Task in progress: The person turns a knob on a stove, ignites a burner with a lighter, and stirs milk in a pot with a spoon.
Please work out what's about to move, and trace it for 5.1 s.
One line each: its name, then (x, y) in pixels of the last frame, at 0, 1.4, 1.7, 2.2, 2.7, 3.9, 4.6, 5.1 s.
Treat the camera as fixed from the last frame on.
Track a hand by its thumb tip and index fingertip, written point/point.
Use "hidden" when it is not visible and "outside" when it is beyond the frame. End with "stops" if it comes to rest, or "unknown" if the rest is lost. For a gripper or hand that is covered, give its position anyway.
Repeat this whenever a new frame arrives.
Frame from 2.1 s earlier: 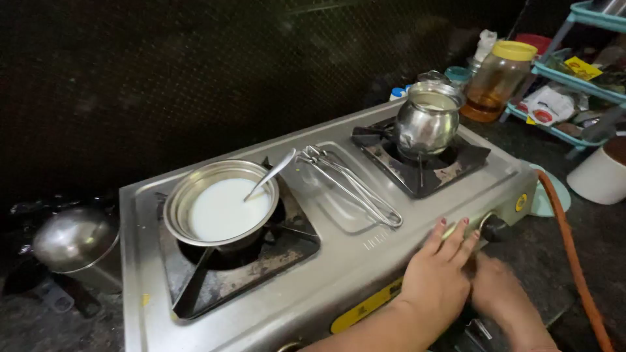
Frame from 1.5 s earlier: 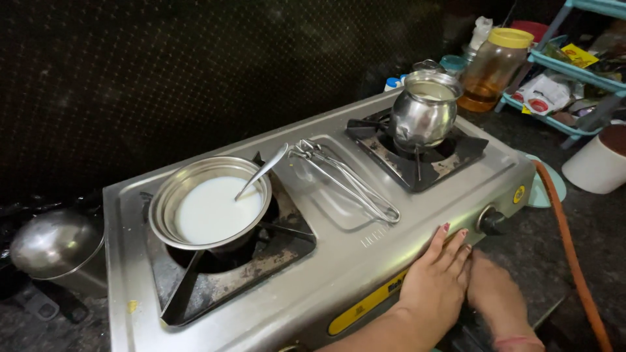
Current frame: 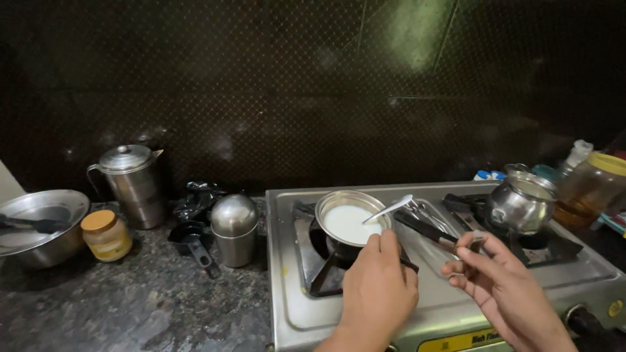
black and steel gas lighter: (436, 235) (390, 224) (392, 225) (388, 222) (390, 223) (384, 226) (389, 225) (416, 226)
black stove knob: (390, 349) hidden hidden hidden hidden (380, 300) stops
left hand: (406, 268)/(392, 251) (397, 309)/(384, 277) (390, 296)/(389, 281) (393, 303)/(391, 290) (395, 323)/(384, 319) (383, 308)/(363, 293) (383, 308)/(367, 295) (386, 312)/(367, 305)
right hand: (468, 249)/(461, 246) (417, 243)/(404, 234) (422, 246)/(409, 232) (413, 236)/(404, 230) (415, 240)/(409, 235) (404, 246)/(400, 237) (410, 251)/(407, 237) (445, 254)/(436, 235)

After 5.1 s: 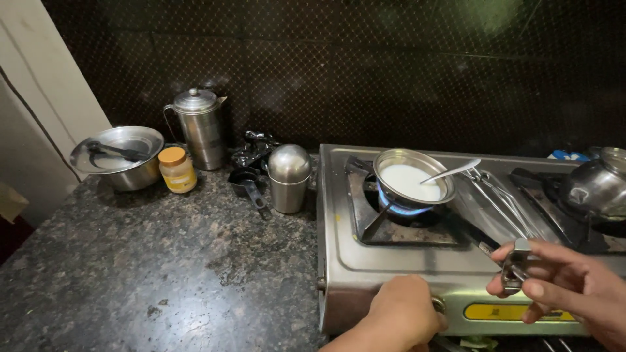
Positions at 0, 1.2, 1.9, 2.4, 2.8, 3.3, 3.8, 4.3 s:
black and steel gas lighter: (484, 244) (479, 241) (477, 241) (476, 240) (475, 239) (475, 239) (529, 223) (506, 206)
left hand: (443, 327)/(421, 316) (439, 321)/(430, 332) (438, 319)/(430, 335) (436, 316)/(430, 332) (436, 314)/(431, 330) (438, 314)/(431, 329) (453, 217)/(442, 239) (434, 133)/(426, 107)
right hand: (517, 281)/(505, 258) (510, 283)/(499, 256) (506, 283)/(497, 256) (506, 282)/(497, 256) (506, 282)/(495, 256) (506, 280)/(496, 256) (568, 264)/(553, 237) (505, 246)/(502, 215)

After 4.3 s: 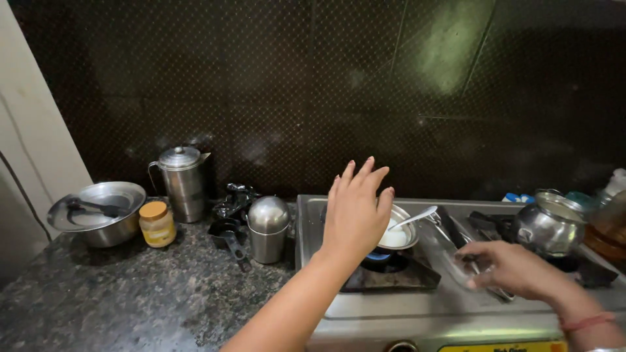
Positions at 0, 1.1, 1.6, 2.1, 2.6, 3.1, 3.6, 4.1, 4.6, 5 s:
black and steel gas lighter: (462, 249) (440, 245) stops
left hand: (389, 191)/(382, 168) (382, 156)/(372, 138) (383, 147)/(374, 133) (377, 152)/(370, 138) (374, 156)/(368, 144) (370, 156)/(363, 145) (367, 158)/(362, 147) stops
right hand: (465, 286)/(461, 256) (424, 188)/(411, 191) (428, 194)/(422, 201) (434, 200)/(420, 200) (445, 207)/(433, 209) (438, 200)/(426, 202) (454, 197)/(441, 203) (439, 212)/(425, 216) (455, 199)/(441, 201) (459, 196)/(444, 201)

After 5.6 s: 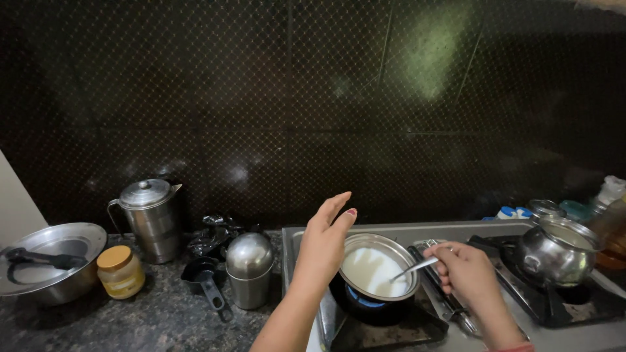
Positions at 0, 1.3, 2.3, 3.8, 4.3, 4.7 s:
steel spoon: (414, 268) (423, 260) (406, 258) (413, 269) (403, 265) (413, 253)
right hand: (437, 250)/(427, 256) (449, 236)/(438, 244) (431, 239)/(418, 247) (446, 238)/(432, 249) (437, 240)/(420, 250) (440, 237)/(426, 243)

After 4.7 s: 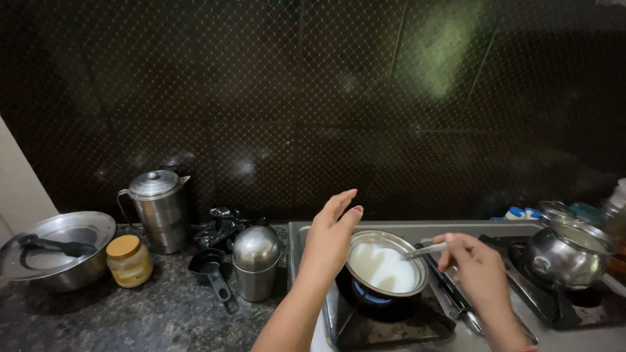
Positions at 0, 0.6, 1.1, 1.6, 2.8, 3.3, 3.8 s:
steel spoon: (422, 252) (414, 255) (425, 250) (418, 254) (426, 257) (421, 264) (407, 258)
right hand: (450, 237)/(436, 243) (464, 239)/(445, 245) (483, 235)/(462, 239) (455, 239)/(439, 243) (457, 232)/(447, 240) (451, 240)/(437, 251) (441, 241)/(426, 250)

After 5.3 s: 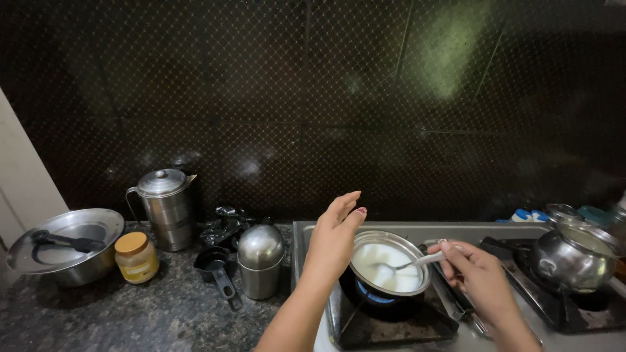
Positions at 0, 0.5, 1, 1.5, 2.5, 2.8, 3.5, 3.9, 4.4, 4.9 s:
steel spoon: (412, 263) (423, 251) (430, 258) (417, 264) (432, 257) (418, 261) (423, 246) (422, 246) (409, 257) (430, 255)
right hand: (448, 244)/(431, 251) (448, 241)/(434, 244) (462, 237)/(449, 244) (449, 247)/(435, 251) (465, 240)/(451, 246) (448, 248)/(430, 252) (475, 235)/(455, 237) (475, 236)/(456, 237) (445, 245)/(426, 250) (461, 237)/(446, 243)

